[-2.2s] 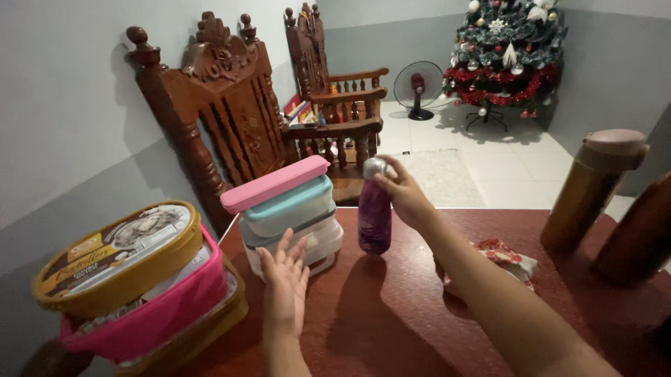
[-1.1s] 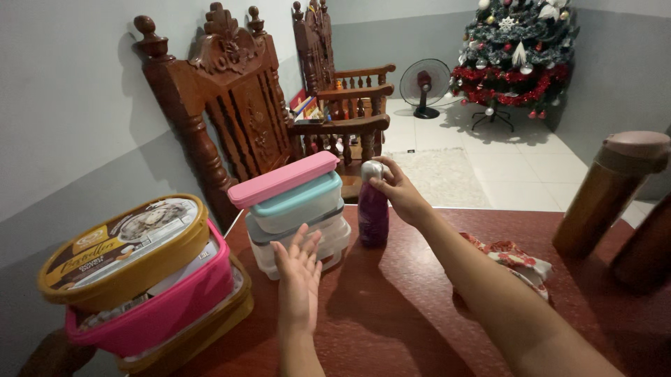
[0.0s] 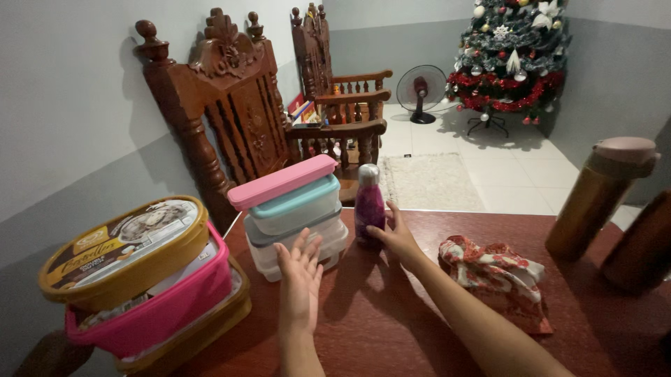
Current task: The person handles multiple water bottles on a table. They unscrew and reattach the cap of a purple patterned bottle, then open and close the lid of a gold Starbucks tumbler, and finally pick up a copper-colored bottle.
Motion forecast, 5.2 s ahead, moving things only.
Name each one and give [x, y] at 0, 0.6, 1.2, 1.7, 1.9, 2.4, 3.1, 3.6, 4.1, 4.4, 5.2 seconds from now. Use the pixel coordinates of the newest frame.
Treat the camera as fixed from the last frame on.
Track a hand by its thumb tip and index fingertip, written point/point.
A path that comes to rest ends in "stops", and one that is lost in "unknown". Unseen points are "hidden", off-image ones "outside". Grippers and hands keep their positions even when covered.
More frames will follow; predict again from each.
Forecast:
gold Starbucks tumbler with pink flip lid: [591, 201] [591, 201] [591, 201] [577, 210] [572, 210] [556, 189] [371, 239] [362, 245] [358, 274] [362, 279] [351, 300]
left hand: [275, 248]/[306, 230] [310, 237]/[340, 226] [354, 230]/[383, 224] [346, 233]/[378, 224] [343, 232]/[377, 223] [344, 230]/[375, 219] [354, 227]/[344, 216] [389, 249]/[343, 229] [348, 235]/[342, 246] [333, 240]/[355, 241] [324, 236]/[325, 226]
right hand: [370, 228]/[389, 202] [447, 234]/[454, 216] [546, 194]/[582, 166] [564, 165]/[630, 137] [564, 165]/[620, 136] [541, 161]/[589, 132] [396, 199]/[412, 183] [392, 207]/[408, 186] [403, 204]/[368, 194] [396, 211]/[355, 217] [359, 227]/[339, 226]

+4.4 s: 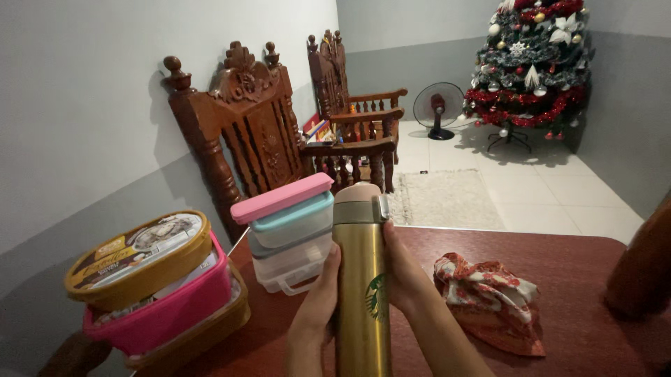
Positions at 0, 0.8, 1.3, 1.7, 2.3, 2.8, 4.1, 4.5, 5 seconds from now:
gold Starbucks tumbler with pink flip lid: [362, 288] [344, 308] [341, 314] [345, 314] [346, 313] [350, 313] [360, 321] [364, 326] [351, 324]
left hand: [331, 248]/[355, 251] [319, 243]/[325, 235] [329, 243]/[324, 242] [336, 245]/[327, 246] [335, 245]/[331, 247] [340, 245]/[331, 251] [355, 255]/[367, 257] [367, 263]/[365, 262] [343, 277]/[350, 243]
right hand: [393, 223]/[356, 228] [355, 236]/[338, 236] [347, 247]/[337, 241] [353, 239]/[338, 245] [351, 241]/[336, 246] [351, 238]/[336, 245] [380, 229]/[355, 235] [410, 213]/[360, 229] [394, 214]/[348, 224]

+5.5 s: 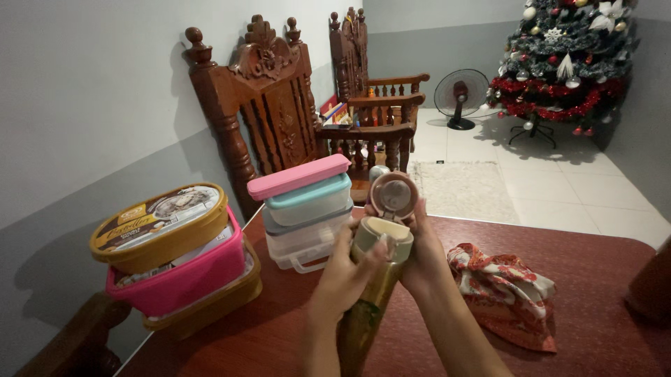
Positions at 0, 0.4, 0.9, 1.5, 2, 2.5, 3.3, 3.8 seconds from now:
gold Starbucks tumbler with pink flip lid: [370, 292] [365, 273] [356, 258] [352, 259] [354, 258] [357, 264] [358, 274] [351, 277]
left hand: [381, 245]/[364, 224] [319, 219]/[357, 208] [289, 238]/[351, 221] [279, 253]/[348, 227] [283, 247]/[351, 225] [307, 227]/[354, 222] [320, 229]/[351, 240] [316, 228]/[351, 238]
right hand: [426, 200]/[380, 203] [425, 205]/[384, 196] [435, 214]/[390, 199] [442, 225]/[399, 213] [444, 220]/[399, 209] [426, 217]/[385, 206] [430, 206]/[383, 203] [422, 209]/[382, 206]

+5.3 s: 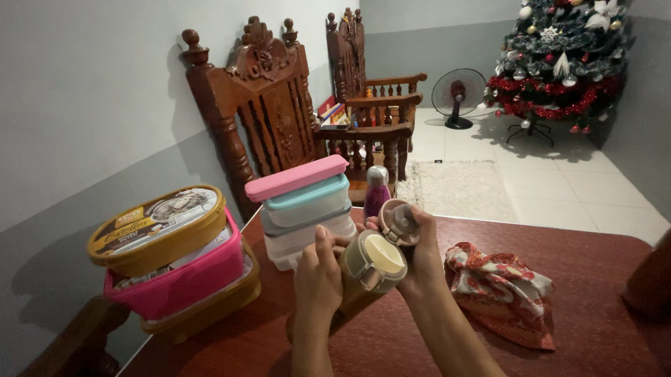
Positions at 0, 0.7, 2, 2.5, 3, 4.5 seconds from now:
left hand: [318, 230]/[353, 246] [368, 267]/[364, 238] [369, 237]/[361, 240] [360, 230]/[358, 256] [359, 230]/[362, 242] [333, 220]/[345, 224]
right hand: [417, 209]/[389, 210] [430, 198]/[395, 203] [434, 203]/[396, 185] [421, 204]/[378, 195] [421, 208]/[382, 194] [390, 220]/[373, 200]

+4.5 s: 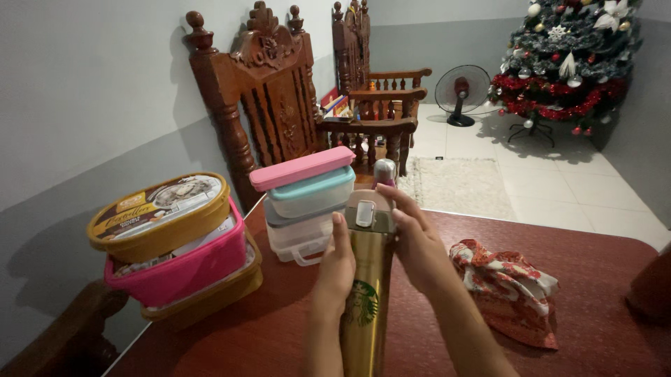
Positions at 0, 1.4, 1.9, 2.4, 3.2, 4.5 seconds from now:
left hand: [335, 213]/[347, 217] [330, 219]/[339, 224] [315, 220]/[356, 225] [315, 221]/[357, 230] [313, 219]/[349, 216] [344, 218]/[350, 228]
right hand: [393, 214]/[376, 194] [379, 223]/[379, 198] [403, 205]/[387, 193] [386, 215]/[379, 198] [352, 247]/[355, 218] [371, 230]/[392, 191]

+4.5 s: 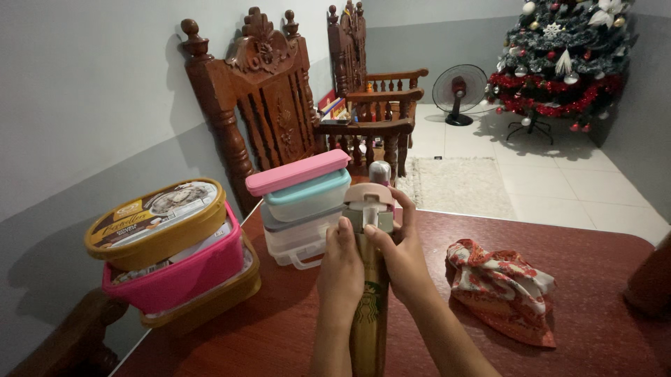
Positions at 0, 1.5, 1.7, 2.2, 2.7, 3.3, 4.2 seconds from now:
gold Starbucks tumbler with pink flip lid: [370, 285] [365, 268] [365, 270] [365, 271] [365, 275] [372, 284] [349, 285]
left hand: [343, 219]/[349, 230] [338, 226]/[358, 210] [338, 227]/[361, 213] [341, 222]/[361, 217] [337, 218]/[347, 214] [344, 220]/[345, 221] [293, 221]/[332, 215]
right hand: [370, 231]/[391, 192] [418, 202]/[394, 183] [410, 205]/[403, 181] [413, 206]/[404, 184] [423, 202]/[391, 189] [422, 209]/[390, 193] [375, 227]/[368, 202]

